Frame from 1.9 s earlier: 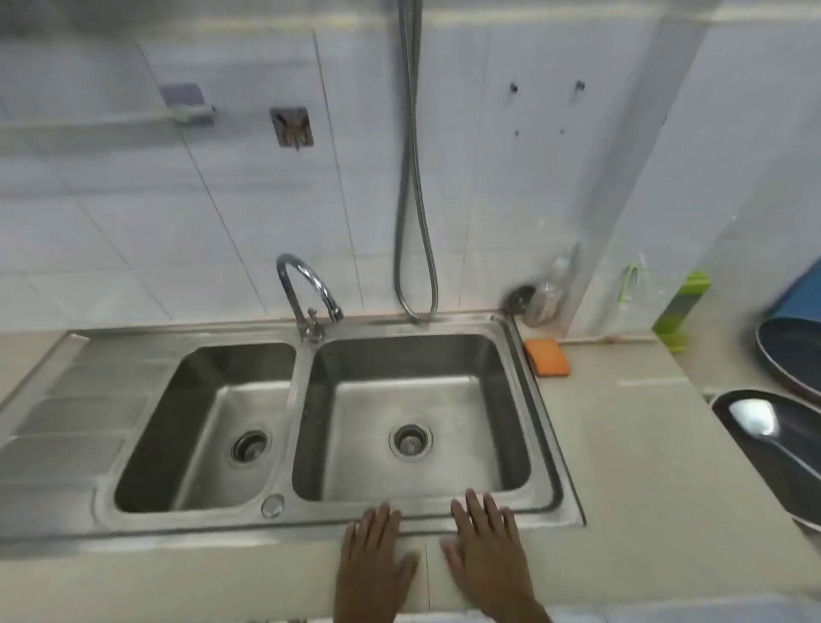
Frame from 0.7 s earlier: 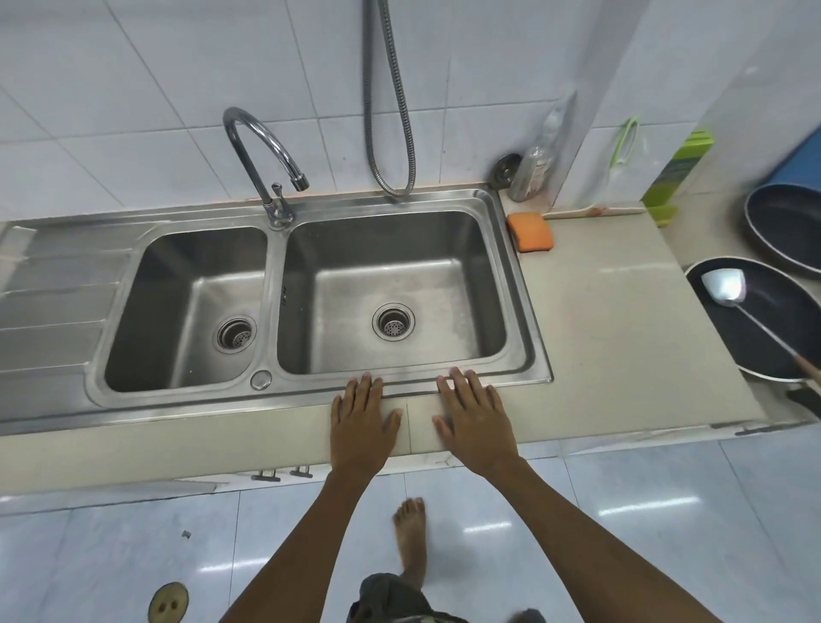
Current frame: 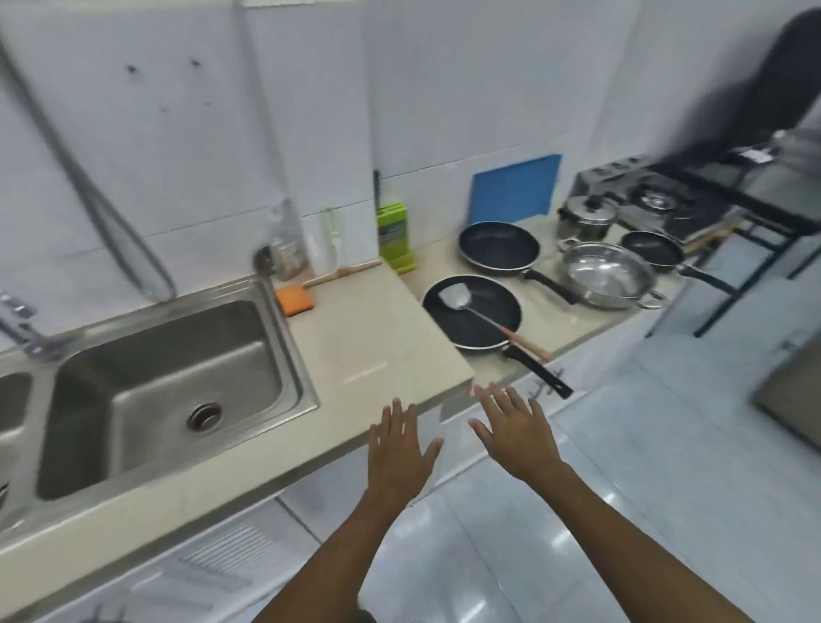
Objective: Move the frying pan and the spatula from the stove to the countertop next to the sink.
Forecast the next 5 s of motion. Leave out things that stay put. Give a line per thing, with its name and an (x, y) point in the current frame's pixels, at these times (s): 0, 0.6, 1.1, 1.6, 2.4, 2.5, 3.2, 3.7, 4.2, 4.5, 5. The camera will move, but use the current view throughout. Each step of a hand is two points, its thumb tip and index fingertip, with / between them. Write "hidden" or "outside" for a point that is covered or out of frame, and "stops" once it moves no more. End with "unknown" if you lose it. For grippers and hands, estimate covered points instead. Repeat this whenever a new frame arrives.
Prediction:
large black frying pan: (472, 312) (472, 312) (472, 312) (476, 311) (493, 285) (490, 279) (358, 444) outside hidden hidden hidden
metal spatula with wooden handle: (494, 324) (494, 324) (494, 324) (489, 326) (503, 298) (501, 295) (390, 456) outside outside hidden hidden
large black frying pan: (499, 247) (499, 247) (499, 247) (495, 255) (496, 243) (498, 232) (405, 262) (150, 431) outside outside outside
left hand: (438, 434)/(408, 402) (562, 378)/(533, 369) (529, 356)/(545, 367) (529, 351)/(551, 365) (551, 326)/(575, 346) (553, 324)/(574, 345) (515, 544)/(546, 536) outside outside unknown
right hand: (474, 426)/(483, 394) (605, 358)/(612, 338) (570, 291)/(576, 281) (551, 280)/(552, 288) (553, 260)/(561, 275) (560, 254)/(568, 271) (540, 310)/(542, 328) (325, 456)/(296, 445) outside outside outside

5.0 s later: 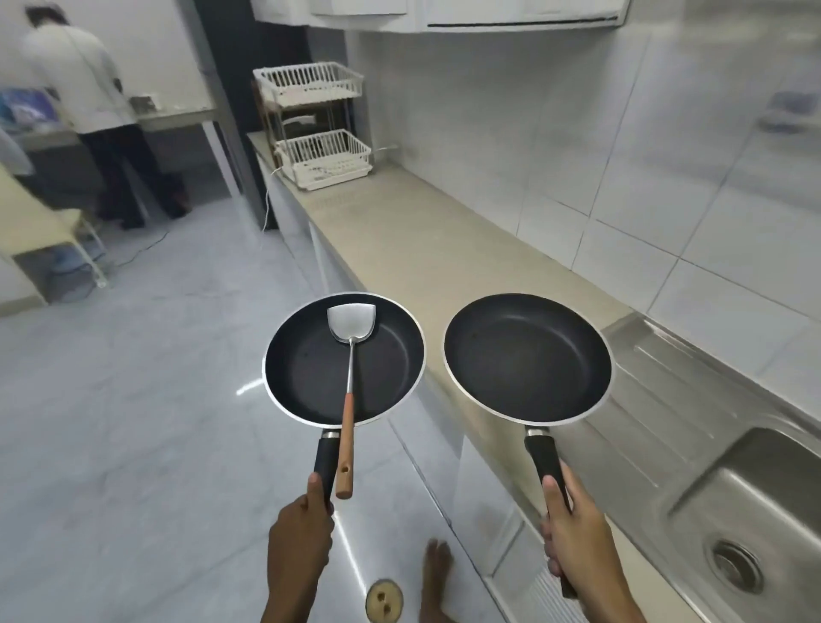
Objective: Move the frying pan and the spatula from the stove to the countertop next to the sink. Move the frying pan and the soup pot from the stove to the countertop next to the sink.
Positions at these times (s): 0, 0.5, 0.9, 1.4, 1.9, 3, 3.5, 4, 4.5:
large black frying pan: (344, 360) (411, 219) (433, 202) (432, 199) (442, 191) (447, 179) (438, 172) (438, 197) hidden
metal spatula with wooden handle: (350, 384) (411, 241) (431, 220) (431, 217) (442, 210) (448, 201) (442, 195) (434, 204) hidden
large black frying pan: (529, 358) (502, 233) (491, 226) (480, 228) (495, 227) (503, 223) (489, 212) (492, 234) hidden
left hand: (308, 475)/(335, 520) (375, 289)/(378, 318) (396, 249)/(391, 272) (399, 244)/(393, 267) (413, 240)/(404, 256) (424, 236)/(413, 251) (411, 239)/(396, 256) (405, 334)/(417, 321) (462, 606)/(542, 615)
right hand: (547, 479)/(543, 451) (495, 315)/(501, 304) (466, 294)/(477, 293) (453, 294)/(464, 296) (467, 288)/(480, 295) (475, 282)/(485, 291) (458, 285)/(447, 295) (420, 361)/(442, 355) outside

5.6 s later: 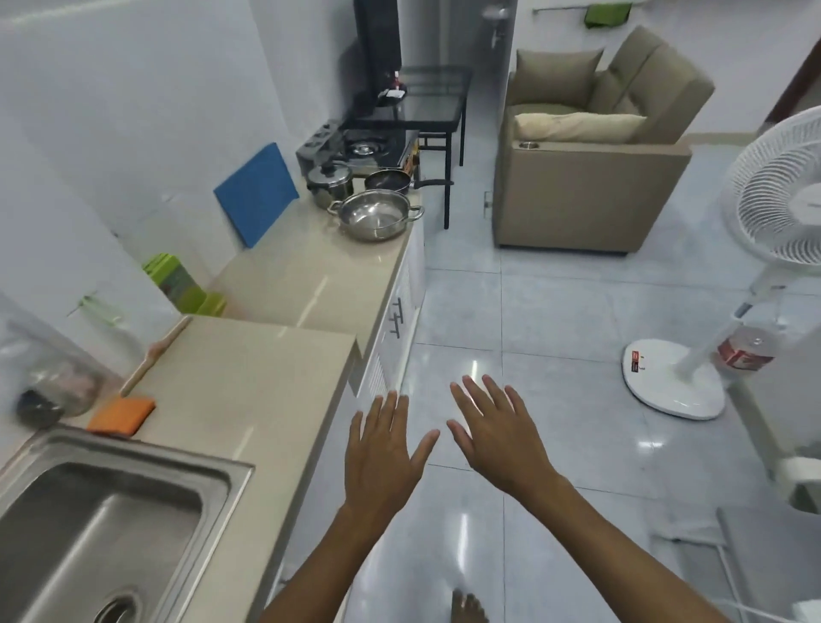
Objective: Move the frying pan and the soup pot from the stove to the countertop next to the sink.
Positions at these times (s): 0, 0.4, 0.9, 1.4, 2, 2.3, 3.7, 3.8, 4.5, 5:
wide open steel soup pot: (375, 214) (375, 214) (375, 214) (375, 214) (376, 210) (383, 202) (533, 501) (524, 568) hidden hidden
small black frying pan: (387, 181) (387, 181) (387, 181) (387, 181) (390, 176) (394, 170) (312, 438) (276, 511) outside hidden
left hand: (434, 433)/(401, 394) (451, 282)/(427, 274) (431, 199)/(414, 207) (408, 204)/(415, 216) (408, 205)/(405, 214) (413, 200)/(411, 206) (566, 474)/(564, 499) (562, 527)/(560, 549) outside unknown
right hand: (453, 426)/(460, 399) (461, 283)/(466, 282) (439, 202)/(438, 193) (423, 174)/(420, 171) (425, 182)/(427, 183) (427, 175)/(432, 178) (381, 388)/(391, 384) (357, 436)/(367, 432) outside outside

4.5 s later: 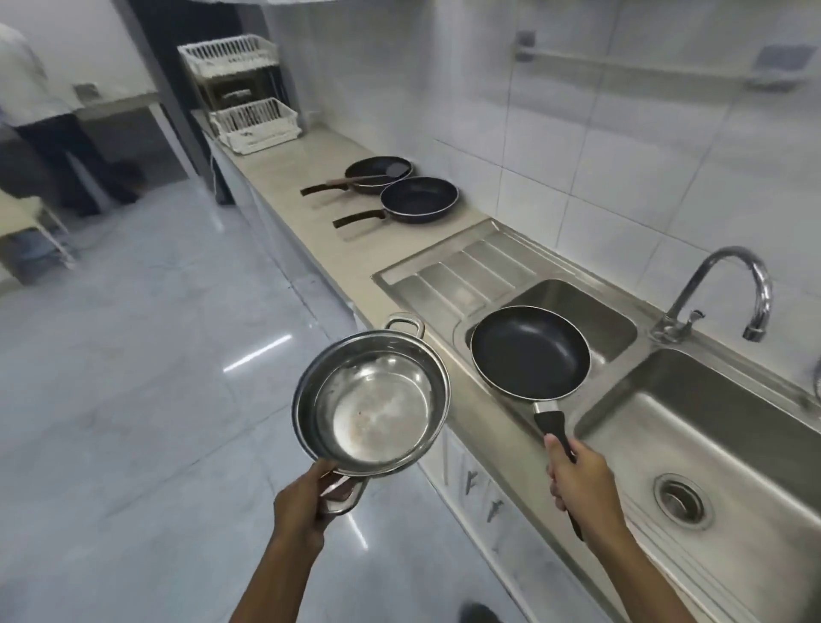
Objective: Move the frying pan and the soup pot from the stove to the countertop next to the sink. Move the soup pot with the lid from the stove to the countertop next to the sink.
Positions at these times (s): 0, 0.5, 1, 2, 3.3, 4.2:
wide open steel soup pot: (371, 402) (409, 265) (425, 237) (429, 229) (435, 235) (435, 235)
small black frying pan: (530, 353) (521, 261) (514, 250) (507, 246) (499, 239) (499, 239)
left hand: (344, 465)/(342, 469) (380, 286)/(379, 293) (391, 244)/(392, 252) (395, 233)/(398, 242) (518, 429)/(534, 406) unknown
right hand: (548, 439)/(547, 464) (518, 289)/(509, 306) (502, 269)/(491, 277) (485, 260)/(480, 267) (545, 462)/(572, 453) unknown

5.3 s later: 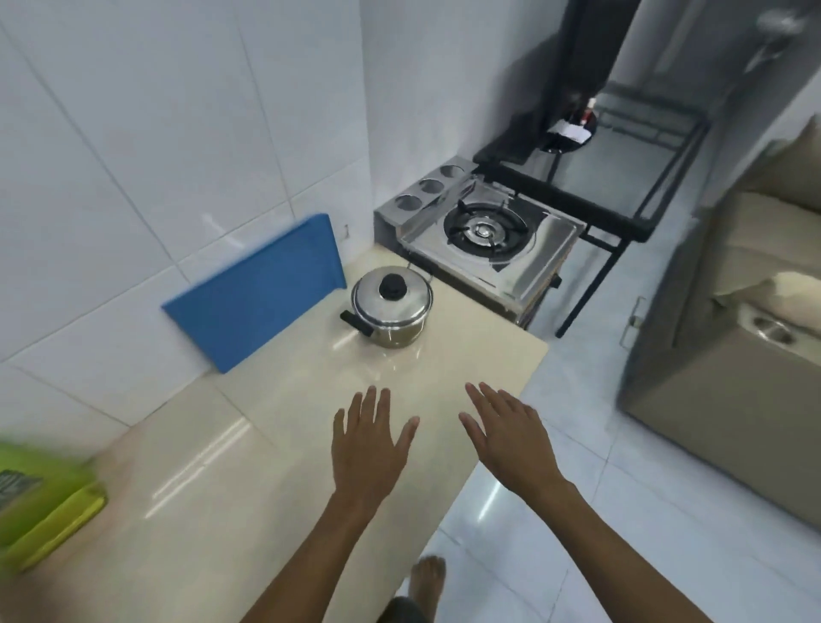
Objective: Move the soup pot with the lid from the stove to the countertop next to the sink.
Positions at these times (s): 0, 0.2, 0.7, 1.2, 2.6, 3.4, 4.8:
left hand: (412, 418)/(383, 393) (402, 363)/(372, 353) (363, 320)/(342, 324) (356, 316)/(345, 310) unknown
right hand: (465, 416)/(471, 386) (458, 338)/(461, 318) (429, 257)/(428, 248) (414, 253)/(409, 248) unknown

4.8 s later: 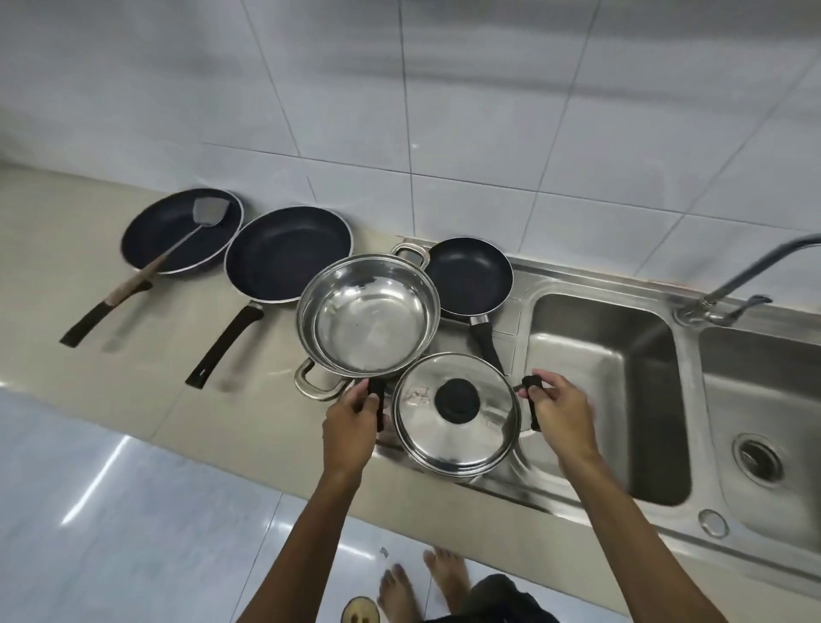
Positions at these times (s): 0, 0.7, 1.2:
right hand: (533, 390)/(530, 374) (526, 373)/(525, 357) (524, 376)/(530, 357)

